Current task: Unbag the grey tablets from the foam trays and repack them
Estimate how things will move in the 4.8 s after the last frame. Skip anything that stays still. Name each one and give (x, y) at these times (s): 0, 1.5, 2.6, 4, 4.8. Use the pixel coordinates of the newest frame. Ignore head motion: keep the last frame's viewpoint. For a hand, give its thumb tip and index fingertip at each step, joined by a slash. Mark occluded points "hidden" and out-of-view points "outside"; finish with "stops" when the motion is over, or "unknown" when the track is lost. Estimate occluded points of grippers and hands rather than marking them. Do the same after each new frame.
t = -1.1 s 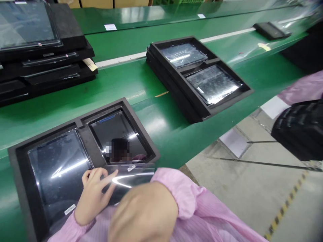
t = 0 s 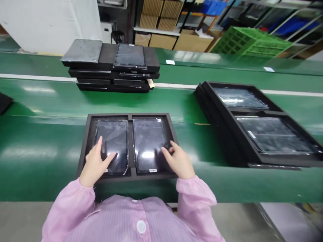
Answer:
grey tablet in clear film: (112, 146) (98, 157) (96, 166) (114, 153) (111, 157)
grey tablet in clear film: (150, 145) (113, 141) (115, 146) (118, 144) (118, 145)
left hand: (107, 149)/(98, 138) (100, 148)/(102, 143) (80, 112)/(103, 117) (96, 104)/(112, 115) (95, 104)/(112, 116)
right hand: (163, 149)/(168, 143) (119, 141)/(129, 148) (116, 197)/(109, 141) (123, 144)/(116, 134) (120, 167)/(113, 135)

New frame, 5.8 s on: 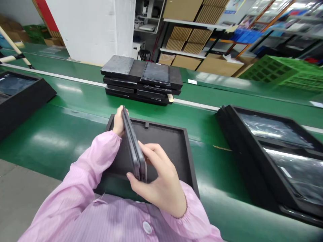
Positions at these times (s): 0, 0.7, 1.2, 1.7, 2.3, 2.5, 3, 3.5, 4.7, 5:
grey tablet in clear film: (137, 145) (137, 129) (140, 128) (146, 141) (146, 136) (145, 136) (149, 140) (154, 144) (154, 129) (146, 133)
grey tablet in clear film: (132, 145) (133, 131) (136, 130) (140, 141) (141, 135) (140, 136) (143, 140) (147, 144) (147, 130) (140, 133)
left hand: (122, 104)/(127, 111) (129, 81)/(130, 87) (131, 82)/(137, 89) (140, 93)/(149, 102) (139, 87)/(147, 98) (139, 87)/(148, 96) (143, 93)/(152, 100) (151, 99)/(156, 107) (125, 85)/(140, 107) (132, 93)/(139, 111)
right hand: (133, 170)/(135, 142) (139, 148)/(136, 145) (146, 149)/(140, 147) (142, 160)/(147, 160) (145, 149)/(145, 149) (144, 149)/(144, 149) (143, 151)/(147, 152) (156, 140)/(156, 132) (154, 160)/(165, 156) (140, 167)/(149, 161)

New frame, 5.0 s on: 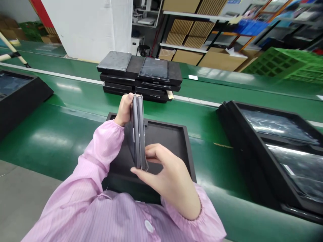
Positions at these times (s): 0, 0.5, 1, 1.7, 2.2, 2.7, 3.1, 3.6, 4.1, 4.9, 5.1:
grey tablet in clear film: (141, 132) (143, 142) (148, 151) (152, 158) (140, 141) (142, 129) (136, 126) (134, 125) (137, 123) (142, 122) (141, 121)
grey tablet in clear film: (135, 132) (137, 142) (140, 150) (141, 155) (134, 143) (133, 130) (130, 127) (128, 127) (130, 125) stops
left hand: (125, 91)/(135, 109) (131, 99)/(139, 117) (138, 109)/(143, 124) (131, 110)/(137, 114) unknown
right hand: (135, 167)/(144, 161) (130, 191)/(148, 170) (140, 171)/(152, 175) (139, 186)/(152, 186) (147, 181)/(152, 181) (145, 161)/(144, 160) (142, 155)/(139, 156) (141, 156)/(138, 158) (140, 147)/(138, 138) (143, 145)/(142, 142) (143, 148)/(141, 140)

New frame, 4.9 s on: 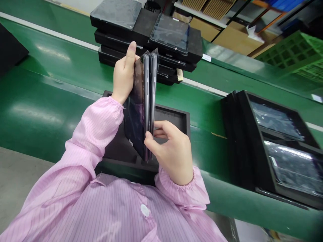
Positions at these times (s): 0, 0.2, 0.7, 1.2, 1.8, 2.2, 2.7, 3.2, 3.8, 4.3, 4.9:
grey tablet in clear film: (152, 105) (152, 103) (151, 100) (152, 101) (152, 101) (155, 103) (148, 113) (145, 122) (145, 127) (150, 119) (144, 115)
grey tablet in clear film: (139, 108) (138, 106) (139, 102) (140, 103) (141, 103) (143, 104) (138, 114) (137, 122) (138, 126) (141, 120) (136, 117)
left hand: (134, 40)/(134, 72) (133, 39)/(132, 72) (127, 43)/(125, 70) (126, 42)/(125, 69) (127, 43)/(126, 70) (136, 45)/(131, 72) (134, 37)/(131, 73) (131, 46)/(138, 70) (134, 44)/(142, 70) (136, 41)/(142, 71) (132, 37)/(139, 72)
right hand: (150, 133)/(149, 129) (149, 136)/(148, 127) (150, 126)/(149, 124) (152, 129)/(150, 123) (153, 133)/(151, 124) (150, 126)/(155, 128) (171, 111)/(165, 109) (191, 68)/(193, 69) (177, 76)/(180, 74) (175, 78)/(178, 78) (178, 79)/(178, 79)

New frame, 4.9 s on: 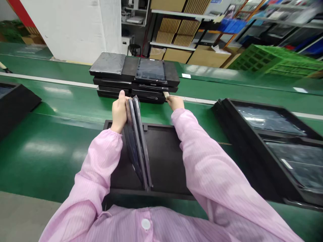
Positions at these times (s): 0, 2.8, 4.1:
grey tablet in clear film: (142, 141) (148, 141) (155, 146)
grey tablet in clear film: (135, 144) (141, 140) (141, 142)
left hand: (122, 88)/(131, 107) (129, 90)/(136, 106) (136, 108)/(127, 114)
right hand: (167, 100)/(166, 99) (152, 154)/(160, 156) (160, 174)/(164, 169)

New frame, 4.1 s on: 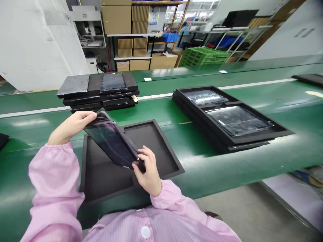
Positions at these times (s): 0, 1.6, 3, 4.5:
grey tablet in clear film: (118, 139) (109, 175) (107, 172) (51, 65)
grey tablet in clear film: (112, 142) (87, 121) (163, 153) (137, 66)
black foam tray: (130, 159) (130, 159) (130, 164) (101, 74)
right hand: (137, 163)/(136, 157) (147, 149)/(137, 151) (169, 149)/(167, 148) (147, 70)/(146, 71)

